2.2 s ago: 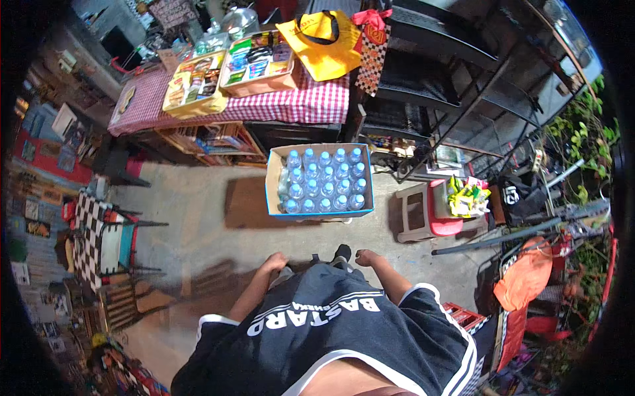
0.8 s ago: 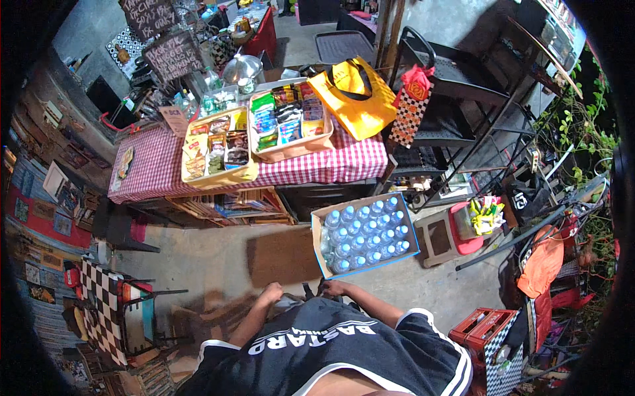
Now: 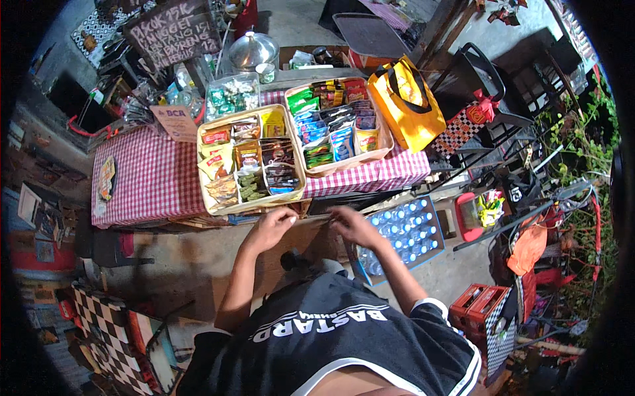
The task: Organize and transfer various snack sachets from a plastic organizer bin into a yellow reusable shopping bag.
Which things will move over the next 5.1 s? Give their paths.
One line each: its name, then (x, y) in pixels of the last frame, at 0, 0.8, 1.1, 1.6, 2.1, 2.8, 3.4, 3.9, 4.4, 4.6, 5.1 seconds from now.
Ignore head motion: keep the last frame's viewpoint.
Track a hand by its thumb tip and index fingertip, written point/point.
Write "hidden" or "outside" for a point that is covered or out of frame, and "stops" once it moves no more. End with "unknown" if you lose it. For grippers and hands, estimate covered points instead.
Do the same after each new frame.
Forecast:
yellow shopping bag with black handles: (407, 104) (402, 104) (403, 109) (407, 77) (424, 103) (424, 113) (432, 135) (416, 120) (418, 121) (420, 123) (409, 127)
left hand: (295, 219)/(296, 219) (350, 80)/(347, 74) (369, 88)/(371, 88) (382, 71)/(382, 66) (397, 95)/(400, 89) (399, 102)/(401, 97) (367, 73)/(351, 60) (401, 105)/(406, 104) (380, 96)/(384, 85) (397, 105)/(399, 96) (361, 95)/(367, 94)
right hand: (335, 224)/(331, 209) (381, 103)/(391, 68) (384, 95)/(380, 74) (438, 119)/(438, 105) (455, 138)/(462, 135) (464, 134)/(463, 129) (462, 136)/(464, 133) (455, 135)/(456, 122) (462, 142)/(466, 131) (448, 138)/(452, 129) (457, 154)/(455, 142)

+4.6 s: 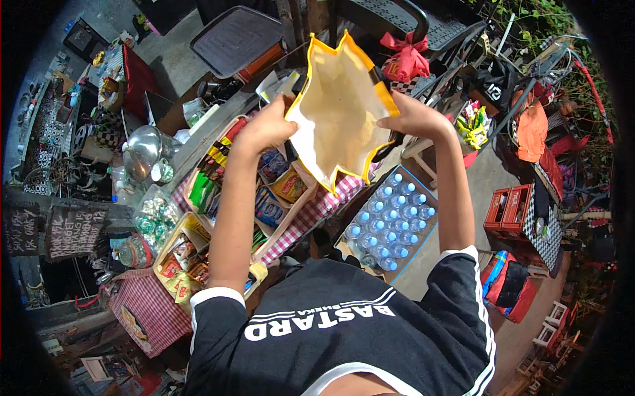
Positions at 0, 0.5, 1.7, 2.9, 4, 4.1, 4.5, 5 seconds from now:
yellow shopping bag with black handles: (339, 112) (330, 121) (311, 269) (190, 331) (158, 317) (159, 313) (155, 304) (159, 310)
left hand: (294, 124)/(292, 104) (252, 133)/(259, 123) (238, 263)/(244, 261) (136, 360)/(139, 353) (120, 316)/(123, 317) (120, 313)/(123, 314) (125, 308)/(129, 308) (130, 308)/(136, 311)
right hand: (381, 120)/(382, 99) (405, 123)/(396, 108) (402, 234)/(404, 206) (249, 246)/(234, 229) (190, 292)/(179, 285) (206, 293)/(197, 285) (219, 289)/(211, 280) (217, 288)/(218, 283)

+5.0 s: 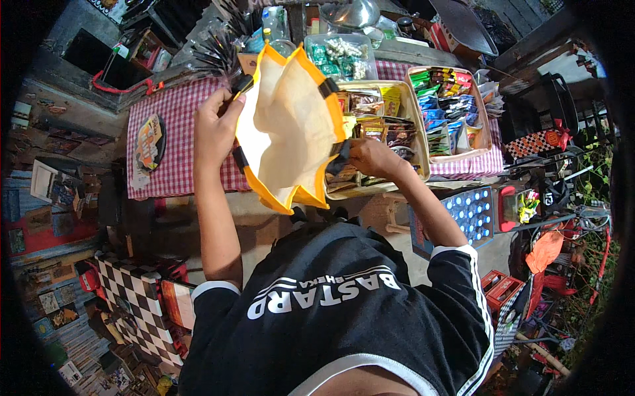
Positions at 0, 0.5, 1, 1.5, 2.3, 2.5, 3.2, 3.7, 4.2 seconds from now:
yellow shopping bag with black handles: (288, 129) (282, 133) (266, 131) (278, 126) (279, 135) (269, 134) (264, 132) (272, 127) (275, 132)
tan white coffee sachet: hidden (391, 111) (408, 47) (415, 107) (279, 121) (285, 96) (272, 132) stops
left hand: (241, 96)/(240, 106) (242, 97)/(239, 109) (219, 107)/(220, 116) (217, 102)/(220, 106) (234, 106)/(236, 108) (216, 117)/(217, 120) (223, 105)/(220, 112) (239, 92)/(236, 98) (240, 100)/(240, 106)
right hand: (348, 162)/(348, 158) (412, 116)/(414, 113) (433, 34)/(431, 28) (427, 95)/(426, 90) (287, 104)/(287, 95) (290, 91)/(288, 86) (283, 80)/(274, 73) (356, 134)/(355, 123) (343, 160)/(335, 149)

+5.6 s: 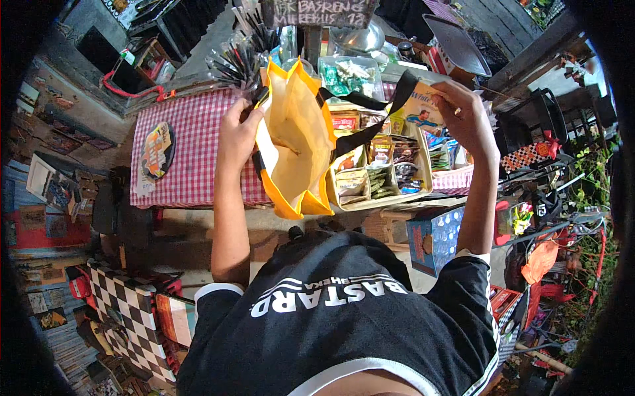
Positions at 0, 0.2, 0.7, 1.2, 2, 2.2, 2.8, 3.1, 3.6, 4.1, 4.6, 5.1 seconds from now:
yellow shopping bag with black handles: (295, 141) (290, 140) (285, 141) (233, 141) (296, 146) (291, 142) (303, 145) (300, 148) (287, 146) (283, 148) (287, 155) (282, 149)
tan white coffee sachet: (288, 148) (288, 148) (288, 148) (252, 133) hidden hidden hidden hidden hidden hidden hidden hidden
tan white coffee sachet: (425, 107) (426, 116) (426, 113) (349, 121) (328, 120) (296, 134) stops
left hand: (261, 107)/(262, 109) (253, 106)/(255, 108) (247, 110)/(249, 110) (172, 114)/(177, 118) (250, 116)/(251, 122) (253, 115)/(254, 122) (250, 124)/(248, 128) (256, 127)/(252, 135) (253, 120)/(247, 127) (257, 128)/(246, 121) (266, 138)/(249, 123) (281, 176)/(280, 166)
right hand: (436, 98)/(434, 89) (440, 111)/(436, 99) (435, 108)/(432, 98) (357, 115)/(351, 105) (331, 115)/(326, 104) (295, 125)/(293, 118) (308, 133)/(300, 129) (294, 132)/(290, 129) (345, 121)/(338, 111) (348, 181)/(343, 163) (339, 167)/(329, 143) (325, 176)/(318, 172)

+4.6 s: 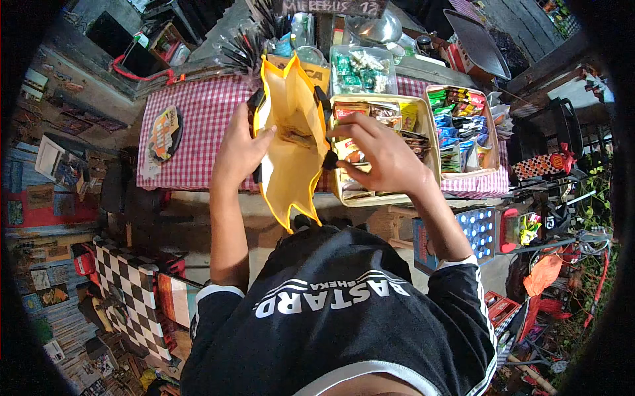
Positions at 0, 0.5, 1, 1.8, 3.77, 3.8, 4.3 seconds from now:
yellow shopping bag with black handles: (292, 144) (287, 138) (281, 159) (287, 144) (297, 138) stops
tan white coffee sachet: (296, 135) (296, 135) (296, 135) (296, 135) (285, 127) stops
left hand: (271, 125)/(255, 109) (285, 165)/(286, 155) (259, 178)/(259, 168) (268, 160)/(274, 144) (258, 108)/(258, 102) stops
right hand: (344, 161)/(335, 135) (329, 169)/(323, 164) (351, 173)/(343, 166) (333, 174)/(316, 153) (284, 117)/(292, 115) (284, 116)/(291, 116) (281, 115)/(284, 113)

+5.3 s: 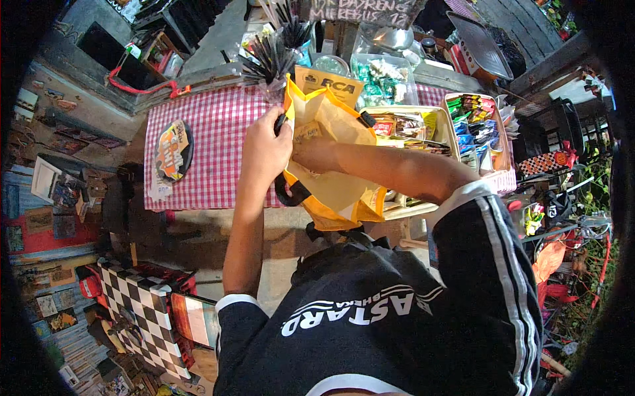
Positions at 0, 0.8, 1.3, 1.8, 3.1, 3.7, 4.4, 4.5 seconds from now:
yellow shopping bag with black handles: (331, 154) (332, 157) (331, 162) (326, 161) (307, 164) (349, 183) (324, 165) (329, 165)
tan white coffee sachet: (309, 135) (311, 136) (314, 133) hidden (329, 145) hidden hidden hidden
tan white coffee sachet: hidden hidden hidden hidden (396, 178) (361, 148) (319, 149) (319, 151)
left hand: (287, 120)/(282, 112) (285, 120)/(283, 114) (288, 123)/(285, 116) (287, 117)/(280, 108) (271, 171)/(242, 149) (351, 150)/(339, 123) (297, 119)/(290, 99) (299, 118)/(294, 101)
right hand: (306, 163)/(300, 158) (316, 167)/(300, 157) (312, 151)/(305, 139) (317, 165)/(303, 141) (406, 174)/(406, 166) (365, 129)/(360, 116) (320, 131)/(316, 128) (318, 136)/(314, 132)

